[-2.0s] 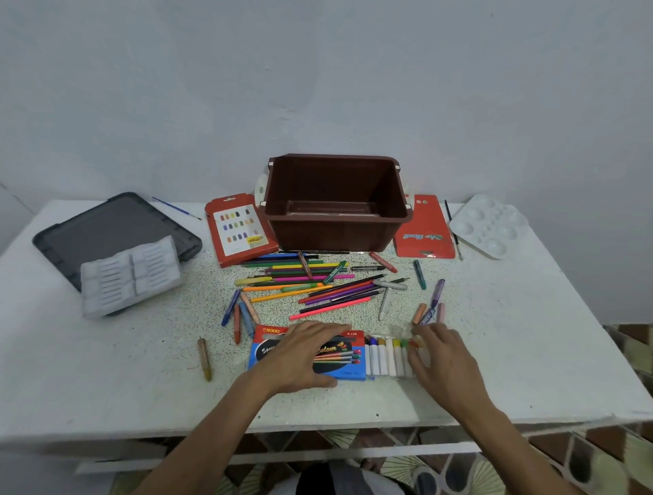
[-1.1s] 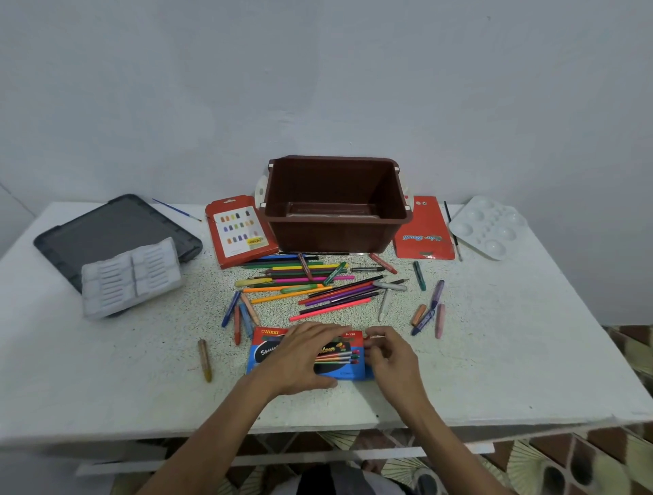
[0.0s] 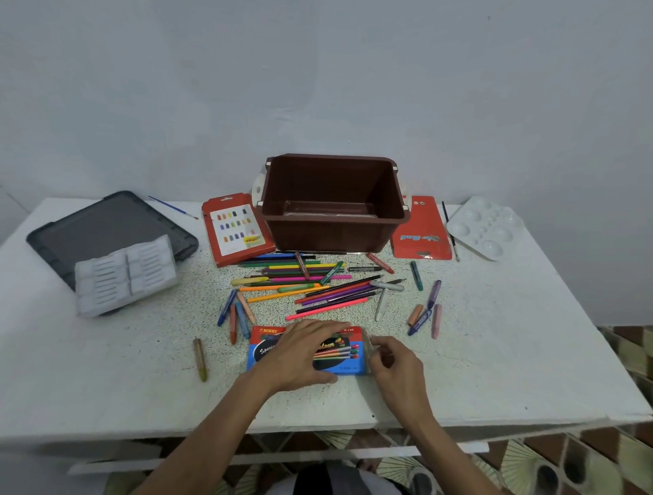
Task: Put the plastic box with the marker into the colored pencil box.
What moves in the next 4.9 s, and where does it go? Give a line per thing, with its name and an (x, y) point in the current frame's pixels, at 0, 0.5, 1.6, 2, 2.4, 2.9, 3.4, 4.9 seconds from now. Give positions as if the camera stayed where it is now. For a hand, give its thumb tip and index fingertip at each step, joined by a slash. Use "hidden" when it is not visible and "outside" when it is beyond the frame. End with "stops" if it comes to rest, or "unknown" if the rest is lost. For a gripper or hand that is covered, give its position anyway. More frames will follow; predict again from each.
blue and red watercolour box: (306, 350) (306, 349) (304, 340) (300, 346) (301, 347) (301, 347) (336, 350) (341, 229)
left hand: (339, 375)/(348, 321) (340, 374)/(348, 319) (337, 366)/(346, 310) (344, 373)/(347, 316) (342, 366)/(334, 319) (274, 337)/(269, 327) (298, 332)/(296, 321) (302, 213)/(292, 208)
right hand: (373, 349)/(368, 340) (367, 353)/(359, 342) (368, 346)/(356, 335) (352, 342)/(347, 329) (354, 343)/(351, 324) (355, 343)/(352, 323) (383, 332)/(385, 332) (396, 211)/(396, 200)

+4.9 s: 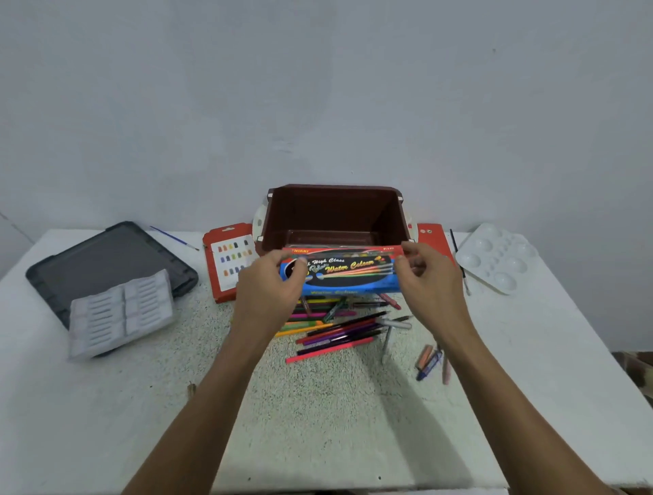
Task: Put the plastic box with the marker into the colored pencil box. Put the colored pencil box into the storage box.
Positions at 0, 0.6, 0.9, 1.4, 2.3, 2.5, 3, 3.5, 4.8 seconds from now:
blue and red watercolour box: (343, 269) (335, 228) (332, 232) (331, 235) stops
white plastic crayon tray: (122, 313) (122, 313) (122, 313) (122, 313) (122, 313) (122, 313) (122, 313) (161, 290) (366, 343)
left hand: (302, 255)/(292, 247) (307, 213)/(304, 216) (313, 227)/(308, 232) (313, 237)/(302, 244) (182, 235)/(192, 233) (130, 270)/(138, 265) (92, 318)/(75, 312) (104, 303)/(107, 287) (339, 374)/(361, 335)
right hand: (401, 253)/(401, 239) (362, 211)/(363, 212) (355, 216)/(358, 221) (349, 239)/(355, 245) (226, 223)/(222, 217) (189, 258)/(190, 251) (154, 310)/(154, 306) (201, 276)/(195, 274) (388, 334)/(383, 317)

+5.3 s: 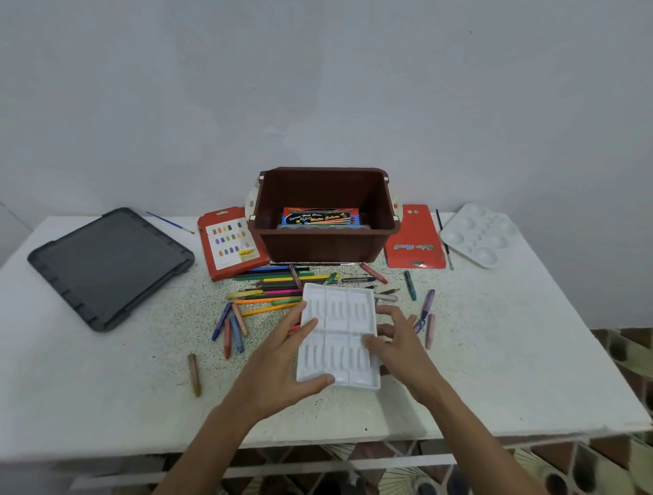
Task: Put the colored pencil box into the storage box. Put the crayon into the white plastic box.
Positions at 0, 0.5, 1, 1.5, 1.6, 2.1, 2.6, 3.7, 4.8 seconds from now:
white plastic crayon tray: (339, 335) (340, 376) (335, 357) stops
white crayon: (374, 314) (374, 314) (374, 314) (374, 314) (374, 314) (375, 316) (383, 306) (365, 332) (362, 330)
dark blue crayon: (419, 325) (419, 325) (419, 325) (419, 325) (419, 325) (419, 325) (419, 325) (419, 325) (407, 339)
left hand: (334, 381)/(317, 316) (318, 392)/(318, 371) (306, 367)/(316, 342) stops
right hand: (365, 334)/(369, 313) (367, 372)/(365, 334) (362, 353)/(363, 321) (363, 351)/(362, 320) (368, 344)/(363, 320) (395, 335)/(379, 322) (381, 300)/(382, 300) (366, 325)/(369, 317) (425, 340)/(413, 329)

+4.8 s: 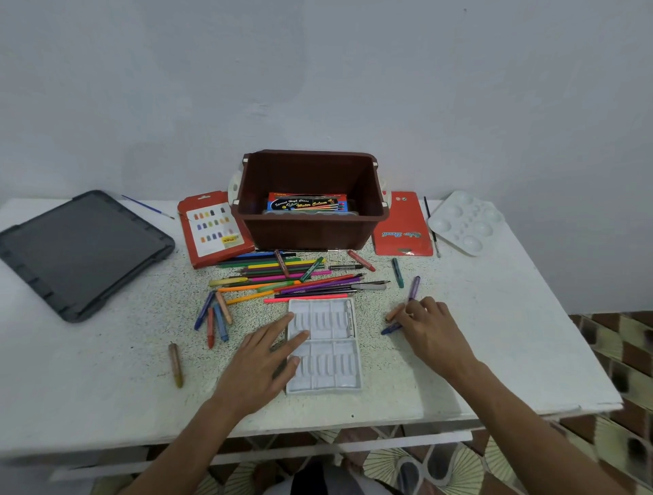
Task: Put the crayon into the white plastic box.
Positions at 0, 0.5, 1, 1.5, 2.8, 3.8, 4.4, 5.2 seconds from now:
dark blue crayon: (394, 327) (369, 293) (340, 313) (342, 319) stops
purple crayon: (414, 288) (414, 288) (414, 288) (414, 288) (395, 267) (338, 309) (335, 317) (336, 318)
right hand: (412, 327)/(401, 316) (368, 305)/(366, 291) (344, 321)/(343, 320) (346, 324)/(348, 337) (397, 269)/(400, 279) (337, 305)/(332, 296) (340, 319)/(335, 308) (430, 326)/(420, 322)

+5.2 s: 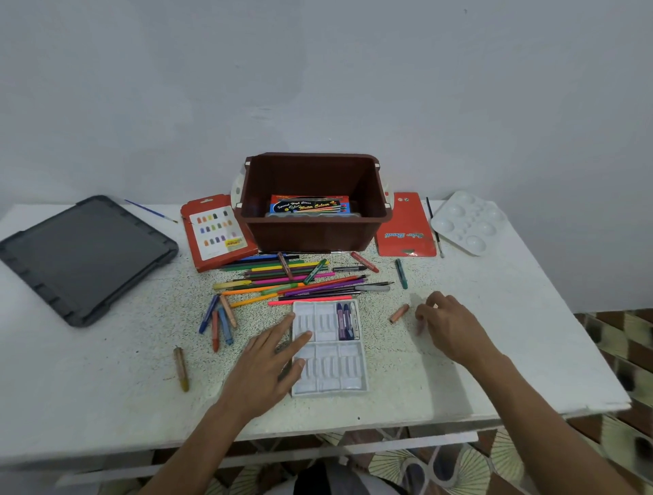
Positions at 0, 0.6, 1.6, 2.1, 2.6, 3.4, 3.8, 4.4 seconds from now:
pink crayon: (421, 322) (404, 289) (333, 318) stops
short orange crayon: (399, 313) (399, 313) (399, 313) (399, 313) (382, 312) (355, 310) (324, 317) (325, 320)
right hand: (435, 328)/(424, 323) (399, 286)/(399, 285) (336, 314)/(334, 299) (334, 312)/(343, 288) (386, 311)/(403, 297) (348, 319)/(354, 306) (317, 328)/(325, 318) (320, 334)/(329, 324)

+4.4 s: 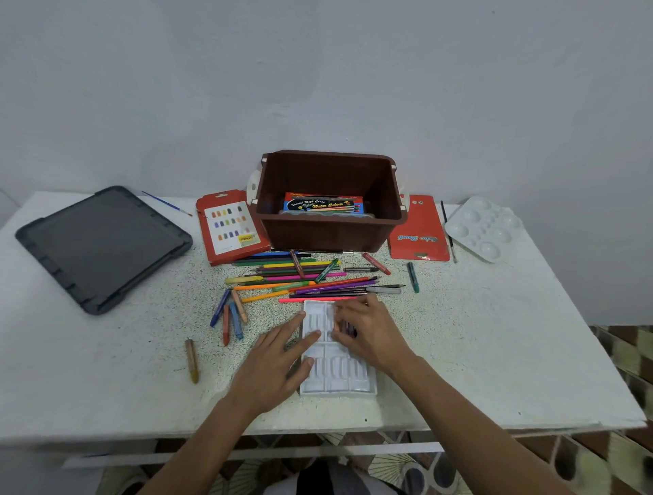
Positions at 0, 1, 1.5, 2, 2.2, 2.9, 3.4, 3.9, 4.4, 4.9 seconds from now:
dark green crayon: (413, 277) (413, 274) (418, 272) (355, 297) (334, 316) (330, 320) (329, 321) (329, 321) (329, 321) hidden
gray crayon: (385, 290) (385, 290) (385, 290) (385, 290) (385, 290) (385, 290) (386, 291) (387, 291) (377, 283) (328, 304)
right hand: (330, 334)/(339, 324) (414, 278)/(425, 282) (429, 276)/(431, 277) (360, 283)/(363, 276) (333, 303)/(334, 298) (330, 314)/(333, 291) (361, 295)/(367, 286) (398, 309)/(395, 301) (376, 285)/(373, 260) (325, 310)/(324, 291)

